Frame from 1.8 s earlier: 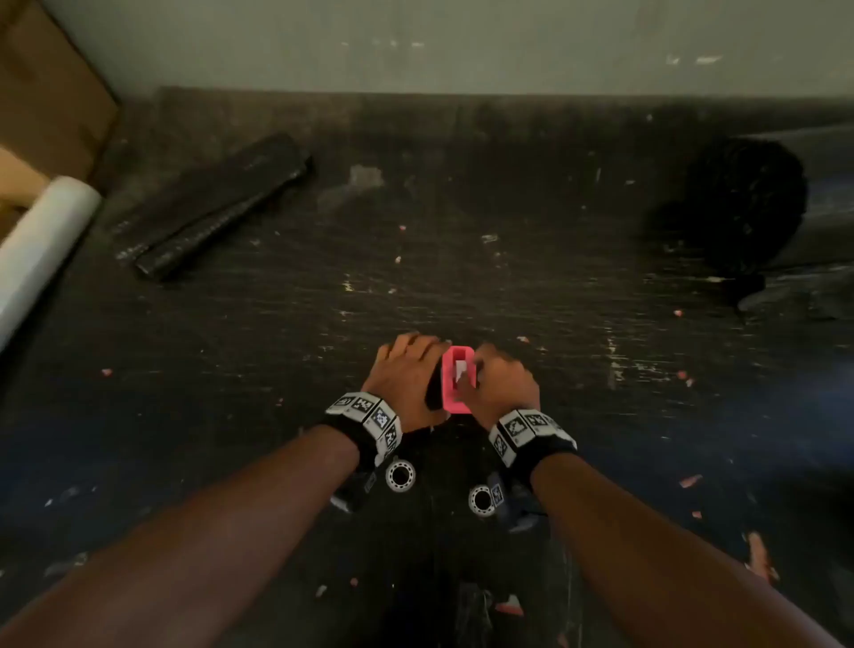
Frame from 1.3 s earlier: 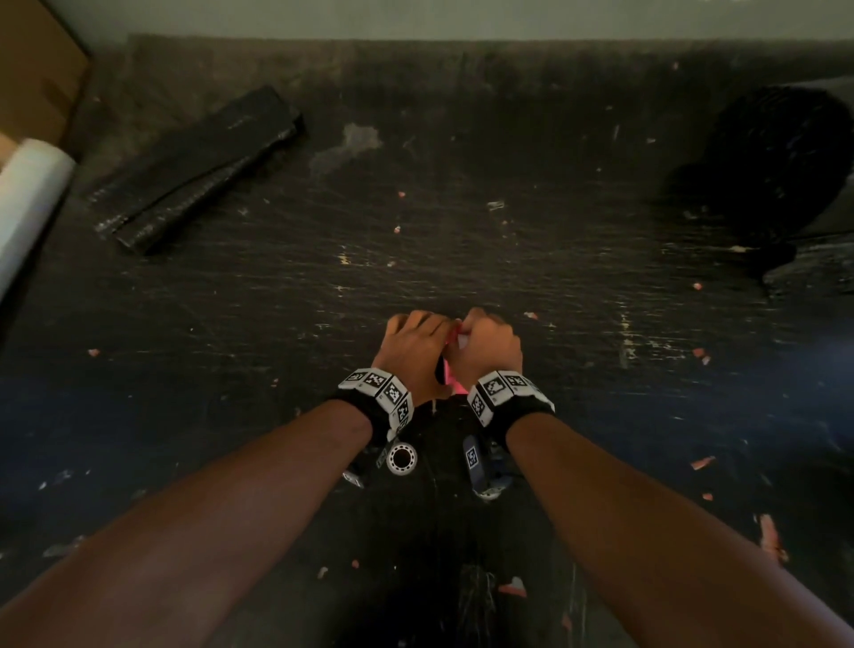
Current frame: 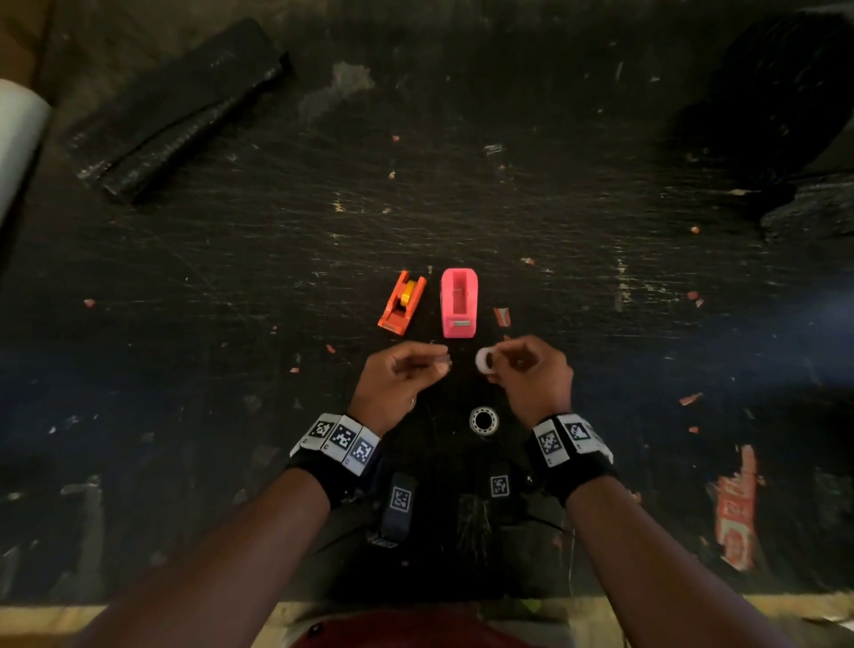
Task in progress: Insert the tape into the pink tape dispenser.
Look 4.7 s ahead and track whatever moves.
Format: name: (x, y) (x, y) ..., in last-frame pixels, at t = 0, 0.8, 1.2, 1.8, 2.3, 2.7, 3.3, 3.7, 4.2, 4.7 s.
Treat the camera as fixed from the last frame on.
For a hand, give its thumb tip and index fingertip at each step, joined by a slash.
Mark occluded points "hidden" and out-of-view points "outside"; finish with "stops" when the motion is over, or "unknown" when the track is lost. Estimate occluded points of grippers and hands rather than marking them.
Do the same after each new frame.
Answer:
white tape roll: (486, 359) (502, 375) stops
clear tape roll: (483, 421) (481, 417) (478, 406) (478, 403) (476, 415) (473, 403) (469, 385) (468, 387) (476, 325) (460, 288)
small clear plastic spindle: (446, 358) (441, 397) (435, 391) (443, 398) (456, 396) (460, 398) (465, 383) (467, 384) (477, 325) hidden
left hand: (441, 371)/(444, 350) (436, 406)/(445, 386) (429, 399)/(438, 379) (434, 408)/(443, 387) (446, 405)/(452, 379) (452, 411)/(460, 381) (453, 385)/(463, 363) (458, 390)/(462, 362) (445, 330)/(443, 283) (463, 335)/(453, 274)
right hand: (496, 355)/(495, 350) (474, 435)/(477, 400) (476, 423)/(482, 388) (480, 414)/(473, 390) (470, 429)/(475, 389) (471, 422)/(478, 376) (479, 406)/(479, 366) (475, 390)/(476, 366) (477, 325)/(489, 321) (458, 283)/(464, 287)

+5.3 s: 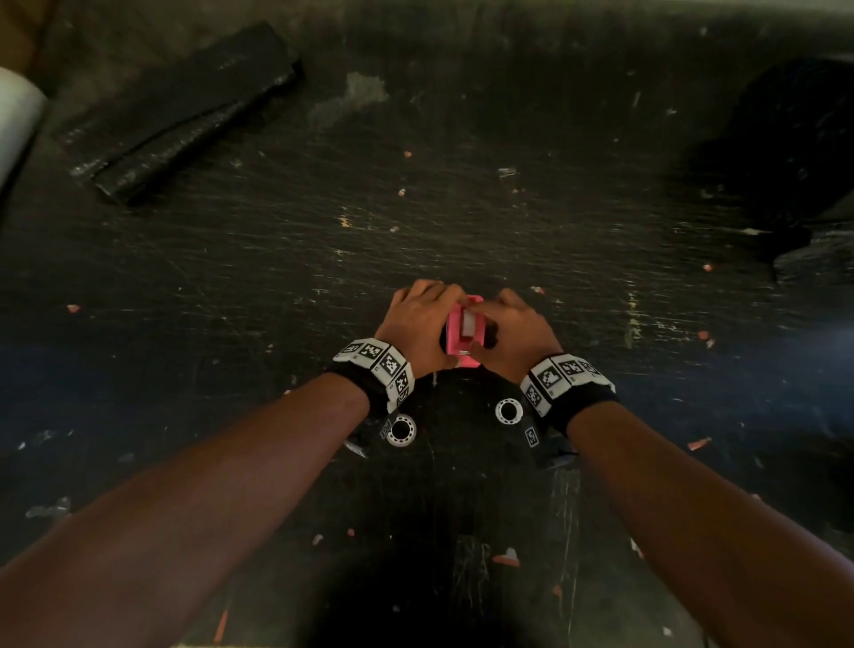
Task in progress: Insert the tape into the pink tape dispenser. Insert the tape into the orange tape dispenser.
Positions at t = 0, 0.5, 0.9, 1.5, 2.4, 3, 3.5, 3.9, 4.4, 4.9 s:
yellow tape roll: (414, 320) (414, 320) (414, 320) (414, 320) (414, 320) (432, 353) (449, 396) (443, 428) (399, 456) (372, 501)
orange tape dispenser body: hidden hidden hidden hidden (411, 334) (429, 372) (441, 417) (438, 448) (422, 478) (466, 477)
orange tape dispenser side plate: hidden hidden hidden hidden (399, 326) (410, 370) (329, 421) (306, 452) (291, 483) (291, 483)
left hand: (469, 365)/(460, 304) (466, 362)/(460, 296) (467, 365)/(463, 302) (466, 367)/(466, 307) (395, 368)/(418, 294) (423, 419)/(424, 316) (344, 428)/(344, 375) (341, 450)/(330, 386) (397, 478)/(394, 442) (410, 481)/(386, 440)
right hand: (465, 346)/(462, 318) (473, 329)/(475, 323) (473, 340)/(471, 334) (468, 370)/(462, 365) (467, 362)/(472, 348) (427, 391)/(434, 324) (440, 435)/(447, 364) (437, 465)/(445, 390) (421, 499)/(422, 420) (465, 494)/(471, 420)

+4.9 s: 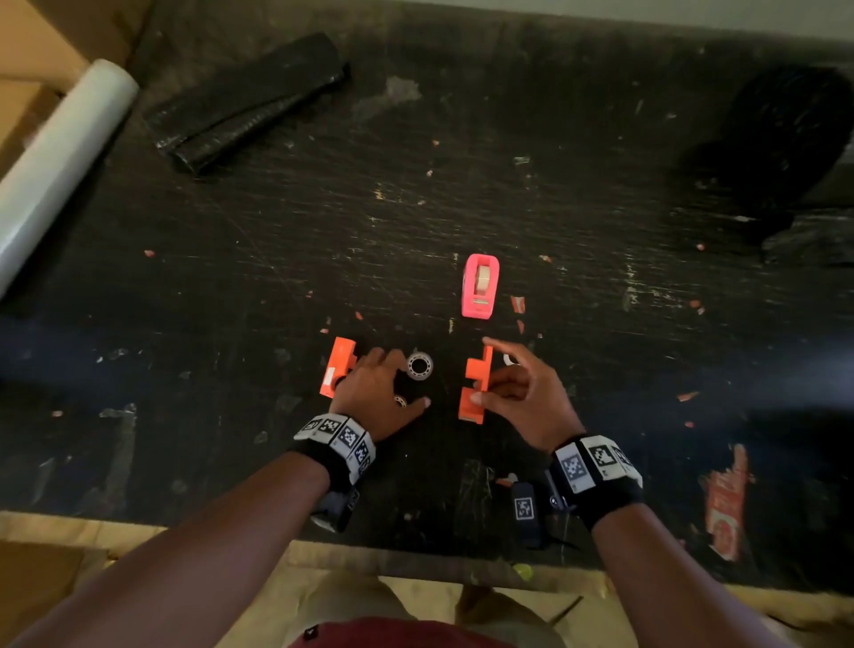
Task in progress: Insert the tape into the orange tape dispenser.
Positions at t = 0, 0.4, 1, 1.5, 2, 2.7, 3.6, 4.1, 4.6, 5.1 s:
clear tape roll: (419, 365) (426, 359) (442, 366) (437, 364) (441, 370) (442, 364) (439, 361) (434, 312) (432, 272) (431, 269)
orange tape dispenser body: (476, 383) (488, 390) (459, 379) (439, 380) (439, 386) (442, 382) (437, 375) (431, 325) (430, 283) (430, 281)
orange tape dispenser side plate: (338, 366) (338, 366) (338, 366) (338, 366) (338, 363) (415, 376) (423, 370) (419, 317) (421, 275) (421, 276)
left hand: (427, 402)/(407, 369) (445, 366)/(423, 352) (441, 392)/(439, 347) (427, 384)/(431, 322) (341, 380)/(350, 332) (417, 397)/(421, 331) (425, 396)/(434, 332) (420, 340)/(429, 292) (421, 296)/(428, 257) (412, 316)/(437, 254)
right hand: (474, 401)/(483, 341) (484, 409)/(493, 349) (455, 399)/(462, 331) (435, 399)/(441, 333) (440, 403)/(445, 337) (439, 400)/(446, 332) (435, 398)/(445, 334) (438, 336)/(441, 296) (436, 283)/(438, 262) (433, 263)/(434, 259)

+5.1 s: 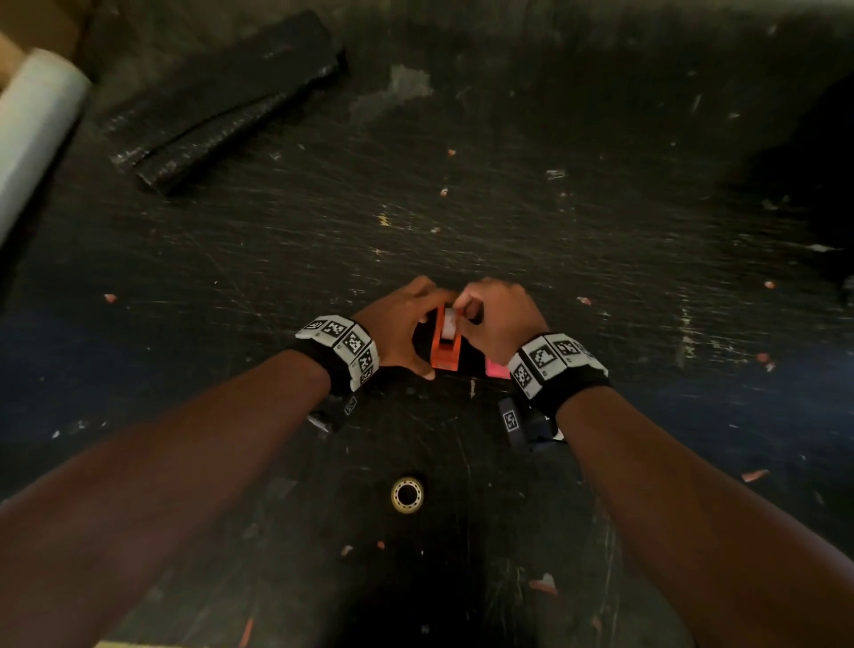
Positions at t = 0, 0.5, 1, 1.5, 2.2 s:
left hand: (428, 381)/(457, 302) (426, 378)/(457, 304) (428, 376)/(458, 300) (427, 379)/(460, 302) (429, 524)/(426, 464)
right hand: (454, 320)/(454, 314) (451, 338)/(448, 341) (443, 382)/(443, 388) (441, 366)/(456, 351) (532, 452)/(546, 414)

